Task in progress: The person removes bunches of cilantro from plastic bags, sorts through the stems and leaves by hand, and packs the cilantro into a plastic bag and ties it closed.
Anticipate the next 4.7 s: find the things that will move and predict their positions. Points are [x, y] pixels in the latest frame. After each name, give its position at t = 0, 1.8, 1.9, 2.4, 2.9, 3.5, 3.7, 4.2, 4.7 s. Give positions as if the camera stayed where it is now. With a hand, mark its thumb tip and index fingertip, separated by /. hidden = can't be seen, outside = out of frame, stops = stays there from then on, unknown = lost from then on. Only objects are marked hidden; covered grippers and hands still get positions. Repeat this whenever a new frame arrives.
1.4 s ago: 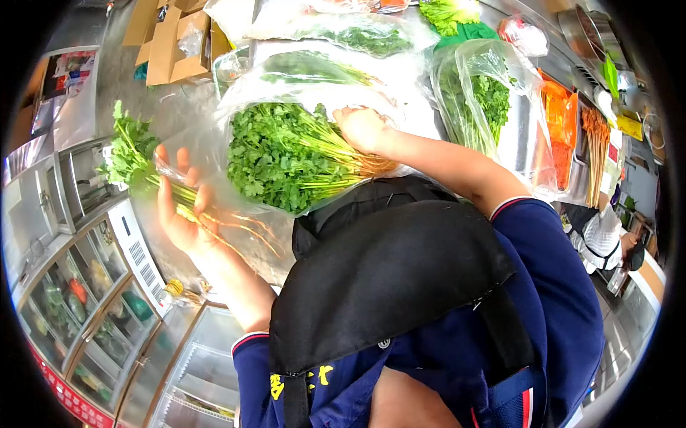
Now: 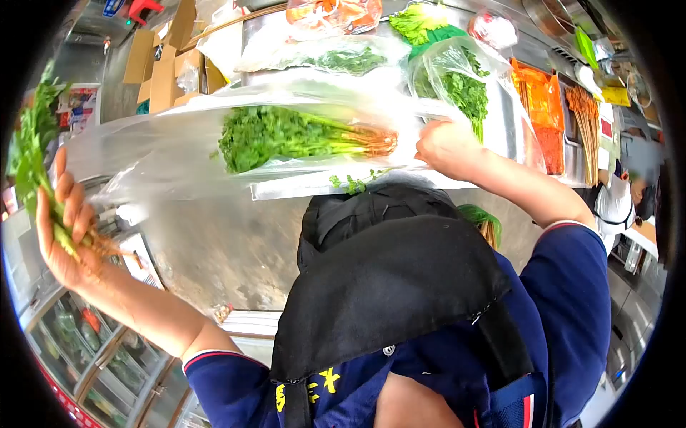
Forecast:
large clear plastic bag of cilantro: [300, 139] [232, 394] [253, 408] [354, 417] outside [318, 367] [330, 348] [365, 356] [335, 342]
small bunch of cilantro with roots: [45, 187] hidden hidden outside outside [200, 351] [192, 282] [269, 338] [186, 281]
right hand: [420, 157]/[434, 152] [331, 411]/[317, 372] [319, 419]/[324, 388] [395, 409]/[393, 404] outside/[362, 421] [346, 408]/[335, 400] [353, 386]/[345, 375] [378, 398]/[379, 391] [348, 377]/[339, 365]

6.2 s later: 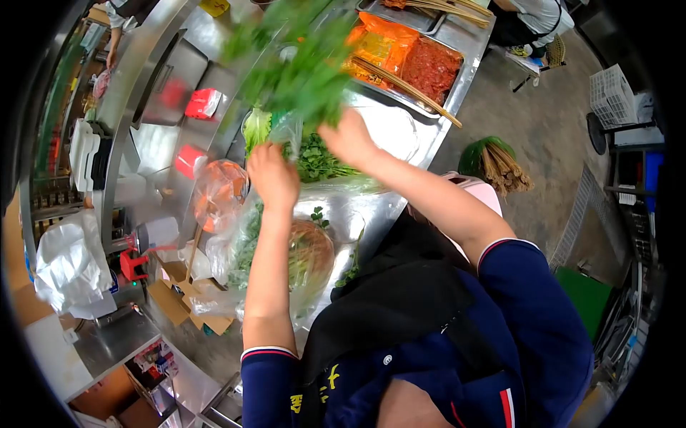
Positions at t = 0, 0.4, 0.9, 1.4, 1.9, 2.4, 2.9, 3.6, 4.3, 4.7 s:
small bunch of cilantro with roots: [305, 75] [330, 159] hidden hidden hidden hidden hidden hidden hidden hidden
medium clear plastic bag of cilantro: [327, 166] [325, 165] [323, 170] [327, 168] [331, 162] [344, 165] [343, 191] [348, 190] [352, 163] [355, 168]
left hand: [281, 155]/[264, 140] [245, 131]/[248, 130] [265, 150]/[265, 151] [250, 177]/[251, 182] [240, 194]/[239, 184] [303, 224]/[304, 218] [349, 208]/[357, 219] [358, 218]/[355, 227] [311, 334]/[310, 327] [301, 331]/[305, 333]
right hand: [323, 129]/[325, 106] [355, 160]/[355, 147] [367, 177]/[363, 153] [360, 200]/[356, 170] [357, 198]/[358, 181] [344, 175]/[335, 169] [352, 220]/[348, 224] [364, 235]/[364, 222] [371, 187]/[366, 179] [428, 212]/[437, 192]

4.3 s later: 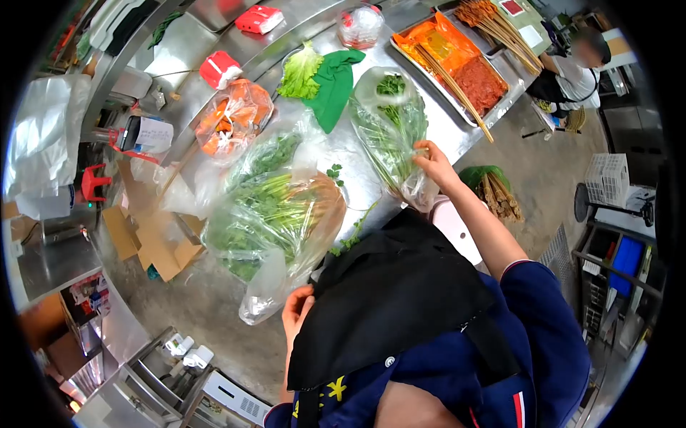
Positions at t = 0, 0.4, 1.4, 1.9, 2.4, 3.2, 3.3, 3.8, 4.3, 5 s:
large clear plastic bag of cilantro: [273, 223] [273, 223] [273, 223] [273, 223] [273, 223] [255, 238] [252, 243] [247, 329] [243, 367] [220, 352]
medium clear plastic bag of cilantro: [391, 134] [398, 139] [468, 115] [419, 109] [368, 82] [327, 124] stops
slim clear plastic bag of cilantro: [268, 156] [268, 156] [268, 156] [268, 156] [268, 156] [268, 156] [268, 156] [251, 166] [327, 157] [417, 161]
left hand: [311, 297]/[310, 289] [303, 290]/[306, 294] [394, 144]/[421, 142] [430, 145]/[394, 129] [359, 232]/[357, 223] [262, 269]/[243, 253] [265, 275]/[256, 260] [239, 359]/[233, 357] [235, 378]/[222, 377] [204, 386]/[188, 383]
right hand: [417, 158]/[413, 150] [458, 201]/[466, 187] [518, 144]/[513, 144] [431, 174]/[439, 129] [388, 128]/[399, 96] [294, 271]/[287, 264] [289, 281]/[285, 274] [250, 176]/[235, 158] [328, 237]/[318, 210] [425, 213]/[423, 192]

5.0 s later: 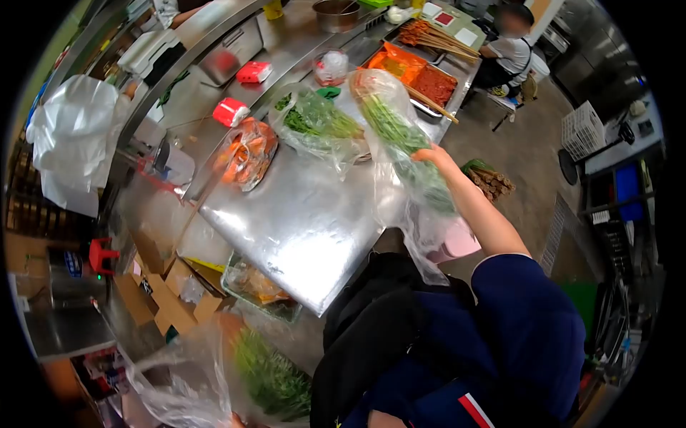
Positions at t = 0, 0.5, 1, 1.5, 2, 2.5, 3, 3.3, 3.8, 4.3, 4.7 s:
large clear plastic bag of cilantro: [257, 372] [297, 303] [326, 268] [323, 269] [332, 263] [338, 250] [334, 240] [335, 237] [324, 238] [307, 253] [305, 272]
slim clear plastic bag of cilantro: [402, 144] [379, 118] [379, 118] [379, 118] [379, 118] [375, 110] [380, 110] [394, 126] stops
left hand: [241, 413]/[222, 413] [276, 337]/[264, 331] [295, 279]/[280, 271] [259, 270]/[264, 264] [279, 242]/[283, 246] [271, 248]/[280, 256] [269, 248]/[274, 252] [275, 248]/[271, 250] [294, 281]/[286, 278] [297, 300]/[285, 292] [331, 329]/[323, 314]
right hand: [417, 155]/[411, 145] [360, 219]/[335, 173] [359, 229]/[349, 224] [353, 244]/[346, 237] [330, 213]/[329, 212] [401, 132]/[413, 112] [406, 119]/[414, 119] [365, 140]/[367, 113] [368, 92]/[360, 98] [366, 170]/[365, 158] [311, 218]/[312, 225]

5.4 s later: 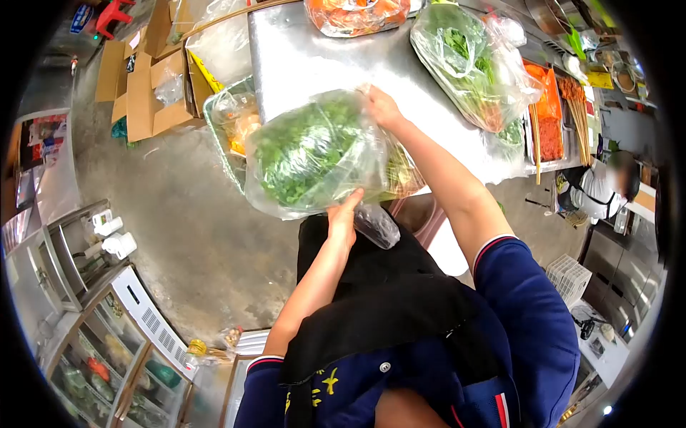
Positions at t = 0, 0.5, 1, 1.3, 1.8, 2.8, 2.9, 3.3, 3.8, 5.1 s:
large clear plastic bag of cilantro: [322, 155] [325, 171] [344, 171] [335, 162] [348, 170] [366, 169] [365, 169] [360, 168] [360, 162] [369, 173]
left hand: [359, 193]/[348, 192] [322, 213]/[314, 195] [313, 152]/[315, 148] [295, 137]/[283, 130] [345, 124]/[350, 125] [354, 129]/[358, 125] [361, 136]/[360, 130] [346, 115]/[352, 128] [312, 107]/[320, 110] [354, 121]/[343, 130]
right hand: [361, 98]/[362, 90] [366, 150]/[355, 157] [348, 115]/[344, 117] [345, 109]/[340, 111] [342, 102]/[349, 108] [360, 101]/[359, 101] [357, 101]/[358, 107] [356, 138]/[366, 143] [374, 145]/[384, 154] [361, 129]/[360, 106]

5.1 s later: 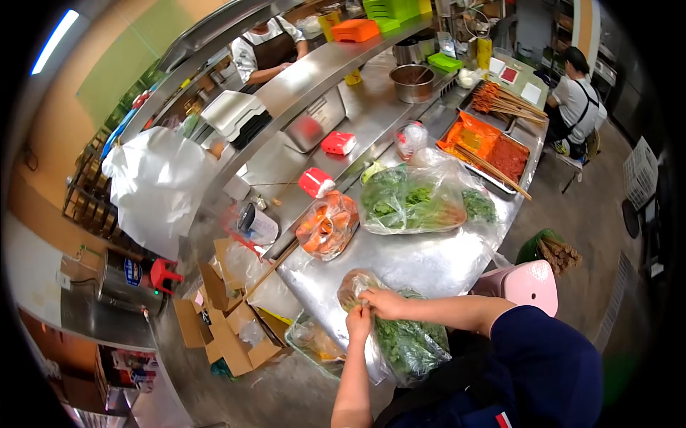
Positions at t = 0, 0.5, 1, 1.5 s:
left hand: [368, 306]/[367, 314] [364, 308]/[367, 311] [357, 302]/[360, 310] [350, 303]/[357, 310]
right hand: [373, 308]/[364, 297] [370, 305]/[366, 302] [371, 312]/[366, 309] [393, 321]/[391, 320]

